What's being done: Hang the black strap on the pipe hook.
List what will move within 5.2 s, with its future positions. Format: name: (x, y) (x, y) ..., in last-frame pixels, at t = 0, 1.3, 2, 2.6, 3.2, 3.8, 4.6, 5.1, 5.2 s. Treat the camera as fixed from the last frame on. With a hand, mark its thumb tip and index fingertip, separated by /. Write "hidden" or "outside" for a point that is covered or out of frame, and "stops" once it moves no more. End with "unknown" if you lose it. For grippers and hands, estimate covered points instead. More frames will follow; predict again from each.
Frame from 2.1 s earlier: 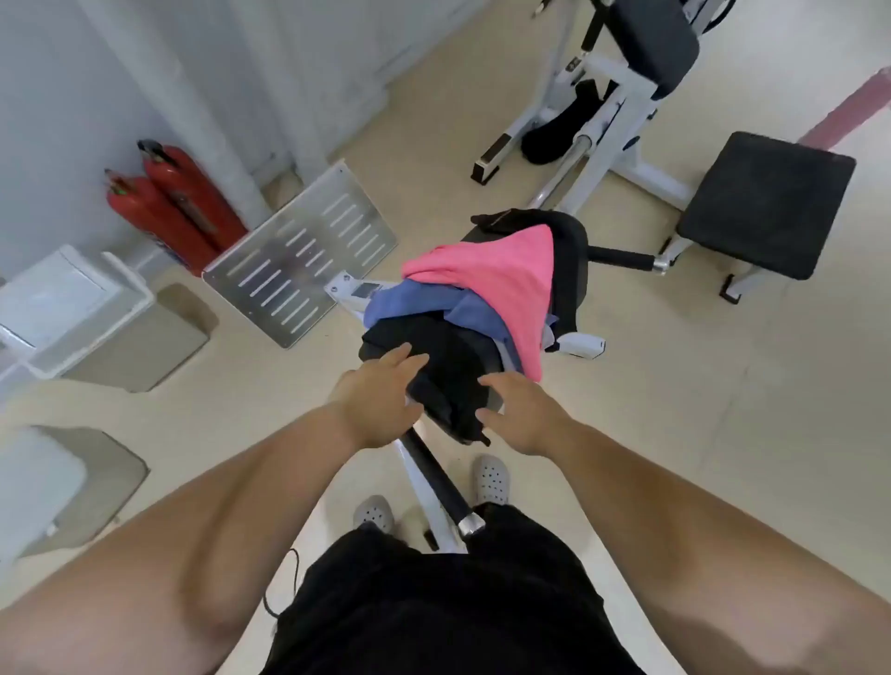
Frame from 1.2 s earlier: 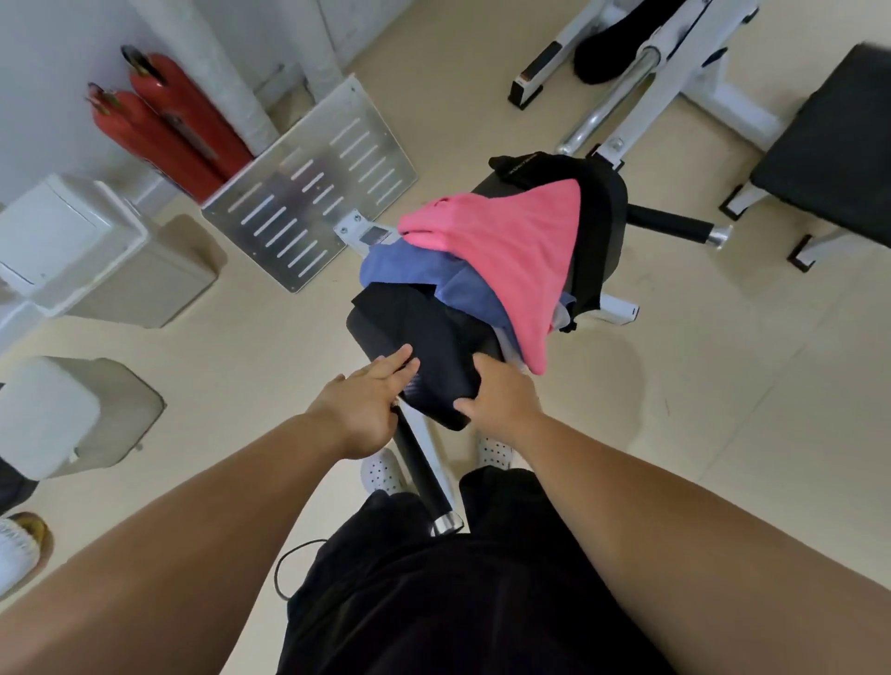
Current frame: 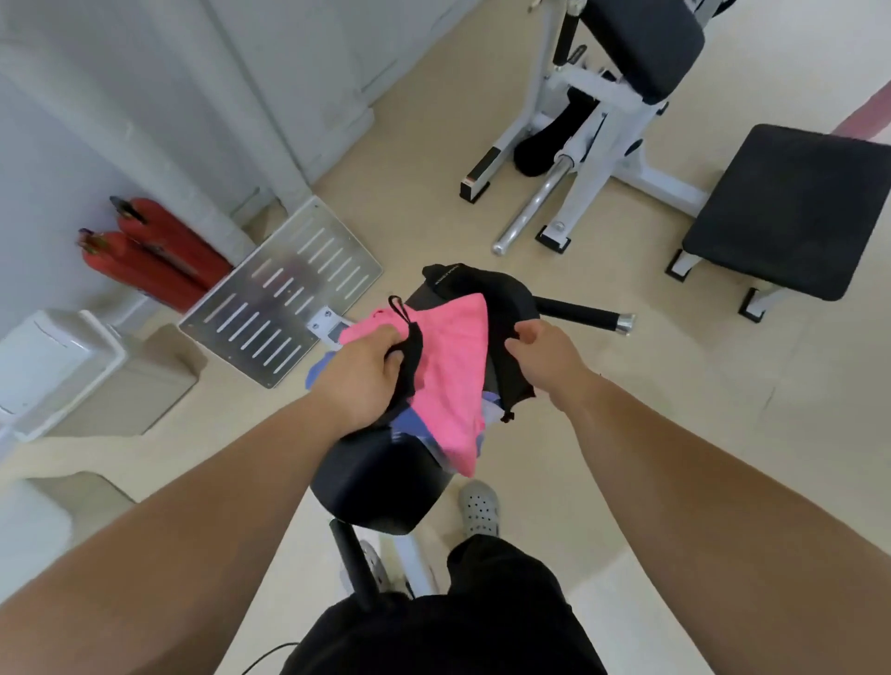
black strap: (398, 379) (366, 427) (165, 539) outside outside outside outside outside outside
black strap: (512, 317) (446, 274) (254, 421) outside outside outside outside outside outside
left hand: (390, 349)/(392, 359) (348, 403)/(347, 407) (94, 520)/(101, 530) outside outside outside outside outside outside
right hand: (507, 339)/(515, 325) (454, 246)/(450, 236) (191, 436)/(197, 426) outside outside outside outside outside outside

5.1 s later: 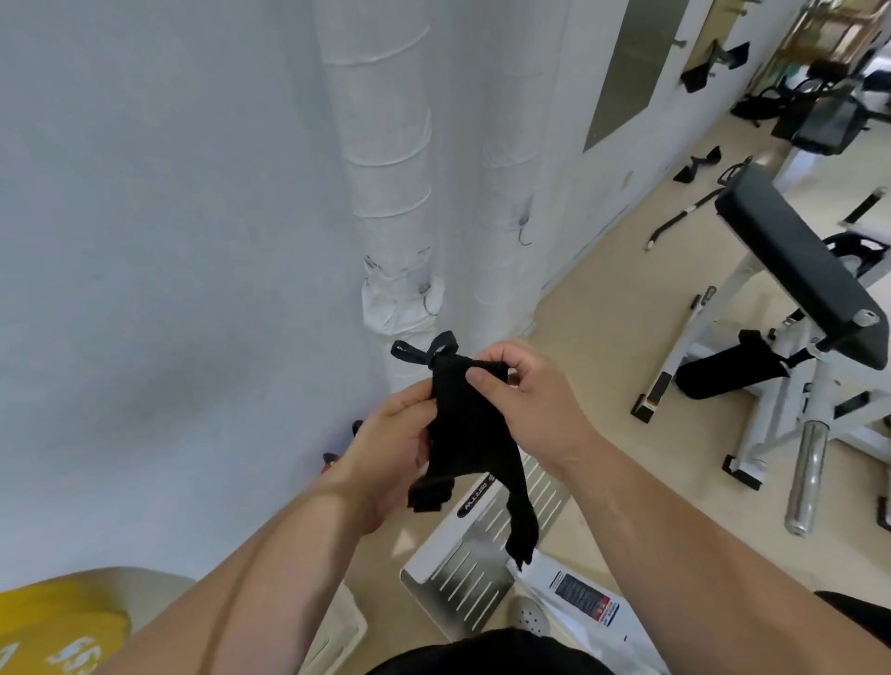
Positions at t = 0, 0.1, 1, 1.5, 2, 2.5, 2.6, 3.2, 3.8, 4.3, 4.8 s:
black strap: (437, 466) (454, 455) (527, 415) (473, 398) (461, 362) (497, 341) (523, 322) (544, 302) (515, 316) (516, 310) (508, 323)
black strap: (480, 438) (488, 428) (512, 415) (490, 404) (486, 368) (497, 359) (515, 344) (529, 326) (501, 339) (504, 335) (497, 347)
left hand: (444, 402)/(478, 383) (466, 391)/(503, 376) (566, 327)/(569, 353) (497, 281)/(511, 283) (464, 253)/(480, 256) (514, 241)/(526, 243) (544, 233)/(548, 238) (548, 253)/(551, 257) (517, 251)/(524, 249) (517, 256)/(519, 258) (515, 278)/(518, 277)
right hand: (467, 372)/(470, 373) (487, 354)/(490, 354) (553, 305)/(553, 293) (491, 277)/(494, 274) (465, 245)/(488, 256) (533, 233)/(531, 233) (558, 227)/(554, 230) (554, 248)/(558, 250) (526, 245)/(525, 246) (521, 265)/(523, 257) (526, 272)/(520, 268)

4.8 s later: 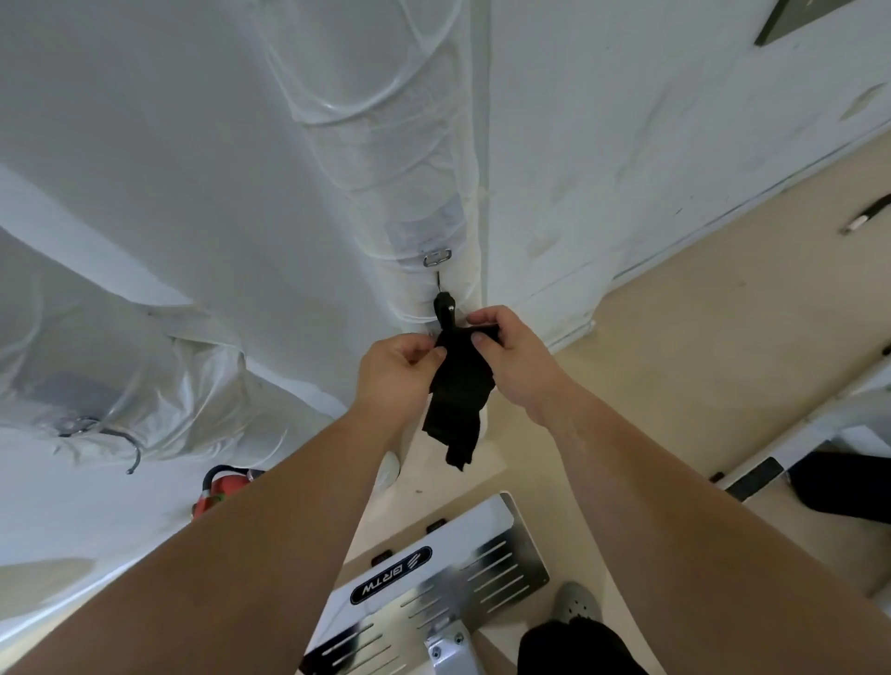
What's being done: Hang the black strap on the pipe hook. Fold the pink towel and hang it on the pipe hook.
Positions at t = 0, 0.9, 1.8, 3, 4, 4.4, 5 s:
left hand: (440, 350)/(448, 350) (126, 546)/(164, 490) outside outside unknown
right hand: (478, 335)/(468, 325) (265, 570)/(326, 538) outside outside unknown

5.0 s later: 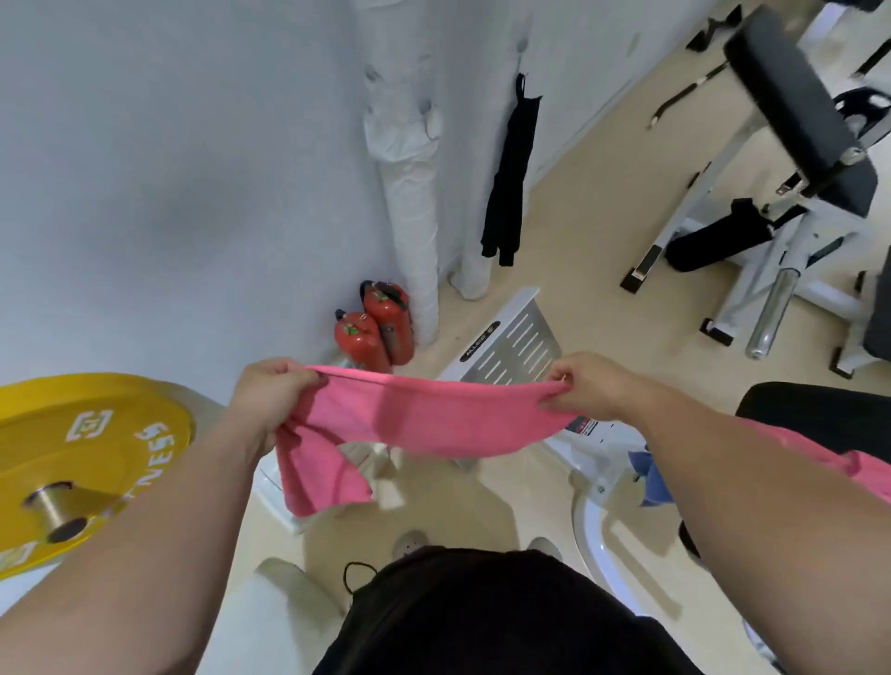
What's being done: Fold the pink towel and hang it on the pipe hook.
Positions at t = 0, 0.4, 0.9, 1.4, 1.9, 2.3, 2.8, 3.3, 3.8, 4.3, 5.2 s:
pink towel: (418, 415) (350, 426) (321, 413) (307, 408) (260, 424) (264, 438) (238, 422) (251, 402) (376, 278) (518, 211) (640, 198)
left hand: (323, 383)/(310, 383) (332, 390)/(339, 402) (320, 415)/(301, 424) (293, 358)/(316, 368) (304, 370)/(327, 376) (297, 370)/(321, 375) (289, 370)/(317, 372) (286, 337)/(309, 334) (272, 237)/(296, 241) (361, 238)/(383, 235) (539, 193)/(561, 190)
right hand: (547, 401)/(554, 398) (401, 394)/(402, 351) (416, 336)/(414, 355) (388, 361)/(383, 359) (319, 378)/(323, 389) (317, 378)/(315, 373) (292, 381)/(314, 379) (309, 356)/(325, 336) (454, 291)/(477, 295) (556, 184)/(570, 174) (550, 206)/(548, 194)

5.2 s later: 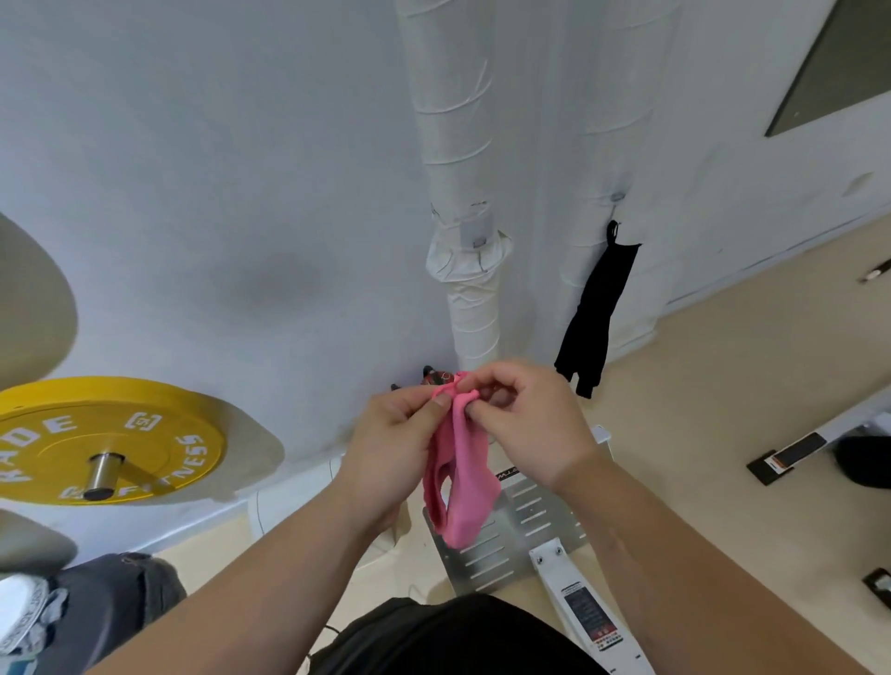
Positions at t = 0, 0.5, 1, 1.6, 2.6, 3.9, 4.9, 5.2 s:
pink towel: (462, 466) (470, 488) (456, 438) (494, 399) (465, 347) (478, 398) (483, 403) (474, 375)
left hand: (446, 389)/(475, 393) (455, 399)/(475, 423) (428, 362)/(449, 378) (418, 366)/(471, 294) (403, 303)/(450, 248) (494, 411)/(493, 364) (437, 394)/(391, 327) (461, 403)/(460, 352)
right hand: (465, 404)/(456, 394) (454, 414)/(461, 403) (489, 416)/(508, 410) (541, 306)/(547, 305) (514, 437)/(507, 395) (484, 376)/(492, 332) (521, 389)/(513, 338) (500, 387)/(490, 353)

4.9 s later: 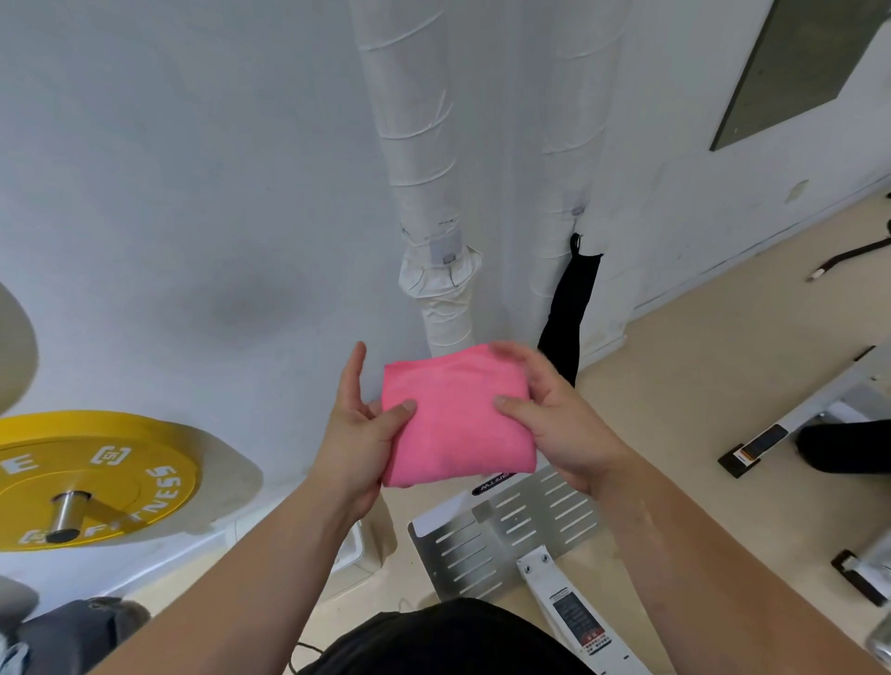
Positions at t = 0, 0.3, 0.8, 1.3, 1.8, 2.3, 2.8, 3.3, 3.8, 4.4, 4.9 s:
pink towel: (457, 415) (445, 386) (384, 351) (379, 302) (456, 281) (452, 258) (457, 263) (452, 262) (453, 262) (458, 260) (443, 269)
left hand: (413, 409)/(364, 345) (435, 416)/(432, 366) (376, 370)/(387, 358) (383, 317)/(386, 278) (425, 316)/(437, 310) (432, 287)/(440, 283) (439, 295)/(445, 287) (428, 328)/(449, 276) (426, 329)/(447, 276) (442, 334)/(457, 276) (436, 356)/(440, 305)
right hand: (493, 399)/(481, 350) (473, 398)/(461, 365) (422, 382)/(427, 360) (432, 304)/(437, 273) (472, 307)/(472, 292) (470, 275)/(470, 264) (469, 279)/(473, 274) (468, 278)/(464, 262) (473, 288)/(463, 264) (478, 304)/(471, 266) (497, 345)/(498, 307)

